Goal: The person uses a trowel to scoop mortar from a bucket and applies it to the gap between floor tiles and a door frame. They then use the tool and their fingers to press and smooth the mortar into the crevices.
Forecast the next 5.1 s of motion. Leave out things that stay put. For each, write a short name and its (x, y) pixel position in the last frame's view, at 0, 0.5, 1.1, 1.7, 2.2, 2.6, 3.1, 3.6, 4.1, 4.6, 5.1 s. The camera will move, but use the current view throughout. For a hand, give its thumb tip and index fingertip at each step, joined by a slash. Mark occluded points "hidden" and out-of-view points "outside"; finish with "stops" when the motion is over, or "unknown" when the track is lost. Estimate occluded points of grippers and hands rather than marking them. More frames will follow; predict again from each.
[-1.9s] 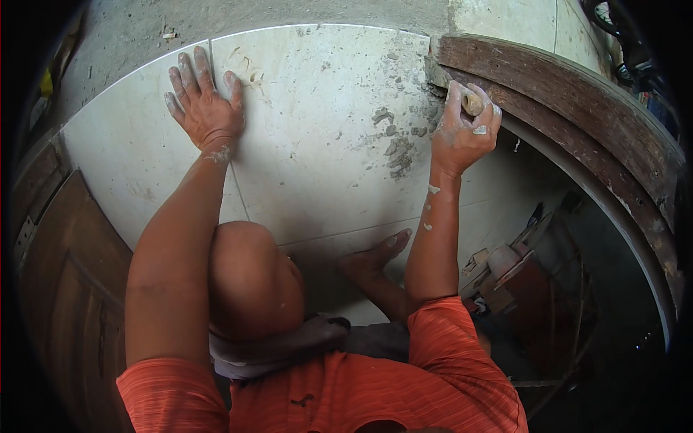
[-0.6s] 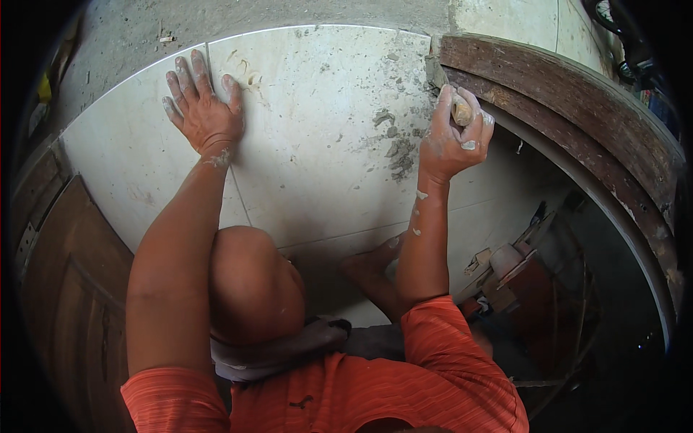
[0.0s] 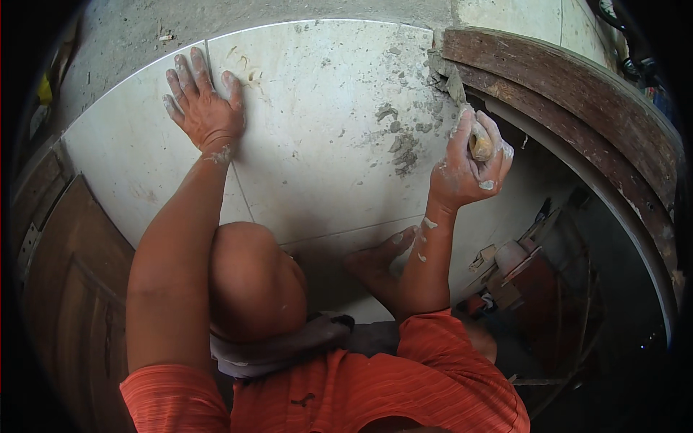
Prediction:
wooden-handled trowel: (468, 117) (436, 135) (445, 112) (465, 124) (453, 97) (453, 133) (451, 113) (473, 111) (408, 142) (394, 74) (389, 58)
right hand: (460, 113)/(475, 115) (430, 144)/(443, 139) (444, 122)/(454, 116) (463, 134)/(473, 126) (451, 105)/(461, 100) (453, 143)/(463, 136) (449, 124)/(460, 117) (475, 121)/(483, 117) (400, 147)/(404, 139) (384, 64)/(379, 65) (373, 37)/(381, 47)

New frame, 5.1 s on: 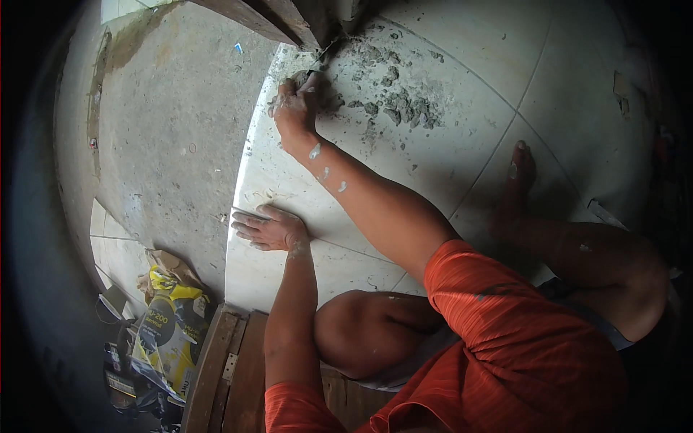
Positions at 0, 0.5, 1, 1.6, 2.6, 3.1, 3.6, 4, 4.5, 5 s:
wooden-handled trowel: (312, 74) (300, 72) (309, 77) (316, 79) (333, 86) (374, 71) (367, 70) (341, 61) (342, 67) (339, 66)
right hand: (284, 86)/(298, 79) (282, 98)/(299, 82) (287, 103)/(303, 88) (295, 99)/(311, 86) (299, 104)/(310, 101) (377, 77)/(379, 70) (378, 89)/(379, 76) (350, 77)/(351, 74) (354, 82)/(355, 76) (350, 83)/(348, 75)

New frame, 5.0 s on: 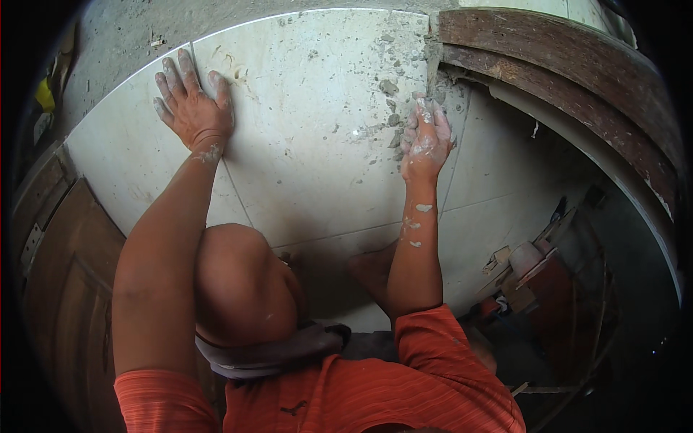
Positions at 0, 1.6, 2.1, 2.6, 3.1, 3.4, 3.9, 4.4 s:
wooden-handled trowel: (431, 87) (437, 83) (436, 81) (449, 92) (442, 85) (441, 86) (453, 93) (444, 87)
right hand: (422, 103)/(421, 94) (428, 101)/(426, 92) (430, 99)/(432, 92) (437, 111)/(438, 99) (434, 106)/(434, 93) (431, 103)/(431, 95) (436, 108)/(438, 98) (434, 102)/(434, 93)

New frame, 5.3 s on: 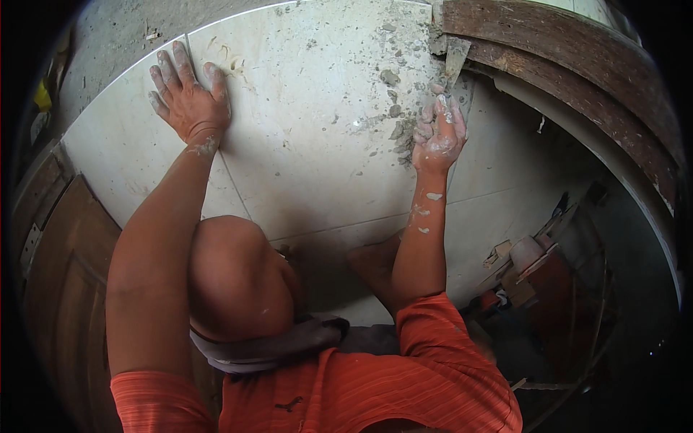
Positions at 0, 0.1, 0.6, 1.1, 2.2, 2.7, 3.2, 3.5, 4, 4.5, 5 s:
wooden-handled trowel: (449, 84) (437, 78) (445, 85) (437, 82) (428, 72) (398, 51) (408, 31) (413, 27) (387, 51) (406, 47) (404, 70)
right hand: (440, 102)/(437, 88) (434, 98)/(430, 88) (430, 100)/(432, 90) (424, 107)/(434, 95) (423, 92)/(421, 85) (413, 42)/(393, 38) (420, 24)/(412, 28) (432, 22)/(425, 28) (398, 40)/(388, 37) (413, 37)/(405, 37) (415, 62)/(408, 62)

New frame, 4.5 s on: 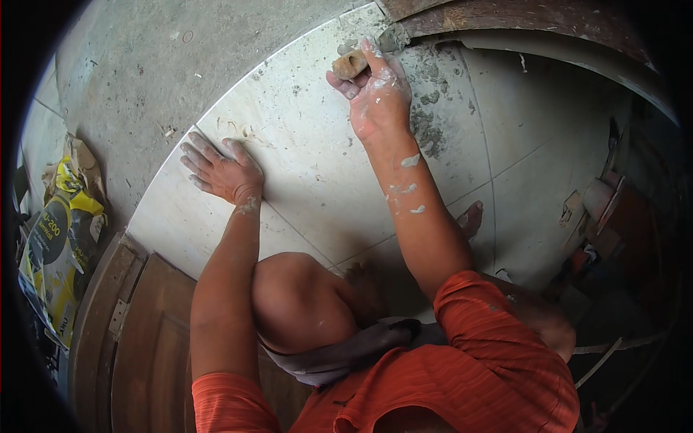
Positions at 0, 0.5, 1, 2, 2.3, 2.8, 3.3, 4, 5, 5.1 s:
wooden-handled trowel: (368, 54) (373, 78) (422, 87) (436, 78) (443, 86) (432, 79) (451, 78) (452, 67) (447, 89) (456, 88)
right hand: (367, 43)/(364, 45) (375, 67)/(376, 68) (419, 96)/(429, 89) (432, 89)/(440, 82) (436, 103)/(442, 94) (430, 87)/(439, 78) (447, 91)/(456, 79) (457, 91)/(451, 81) (448, 105)/(455, 98) (453, 100)/(463, 93)

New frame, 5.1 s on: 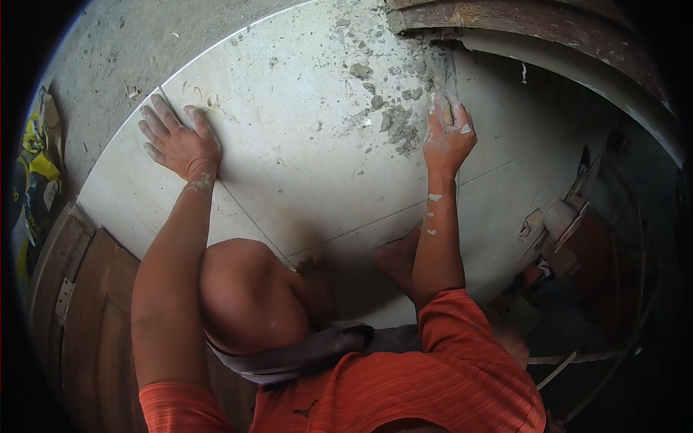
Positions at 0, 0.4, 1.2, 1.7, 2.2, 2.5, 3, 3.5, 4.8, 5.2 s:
wooden-handled trowel: (442, 89) (440, 92) (441, 120) (379, 104) (395, 73) (375, 52) (393, 54) (374, 86) (394, 39) (392, 35)
right hand: (436, 100)/(447, 95) (433, 101)/(445, 95) (433, 135)/(444, 127) (383, 122)/(394, 106) (392, 89)/(408, 81) (369, 67)/(386, 56) (392, 69)/(407, 61) (377, 104)/(385, 91) (393, 56)/(398, 49) (396, 49)/(398, 46)

